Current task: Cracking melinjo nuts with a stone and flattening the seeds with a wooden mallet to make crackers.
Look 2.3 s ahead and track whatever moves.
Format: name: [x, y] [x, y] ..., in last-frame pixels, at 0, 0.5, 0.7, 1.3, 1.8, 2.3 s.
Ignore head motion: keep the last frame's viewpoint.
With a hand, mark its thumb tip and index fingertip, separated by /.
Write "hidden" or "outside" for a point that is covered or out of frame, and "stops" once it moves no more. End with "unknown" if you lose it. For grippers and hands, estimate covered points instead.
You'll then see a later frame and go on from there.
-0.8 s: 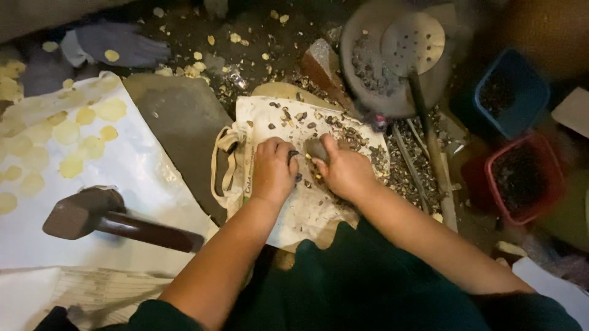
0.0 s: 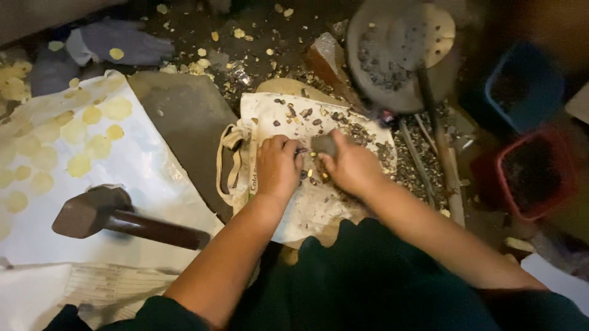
rounded gray stone: [323, 145] [309, 155] [327, 142] [343, 149] [335, 142] [340, 152]
left hand: [300, 157]/[299, 149] [298, 160]/[296, 145] [297, 156]/[302, 147] [314, 151]/[310, 142] [302, 163]/[297, 147] [315, 149]/[320, 126]
right hand: [323, 160]/[330, 138] [313, 171]/[311, 145] [321, 156]/[335, 138] [340, 165]/[353, 146] [331, 153]/[343, 136] [338, 166]/[349, 150]

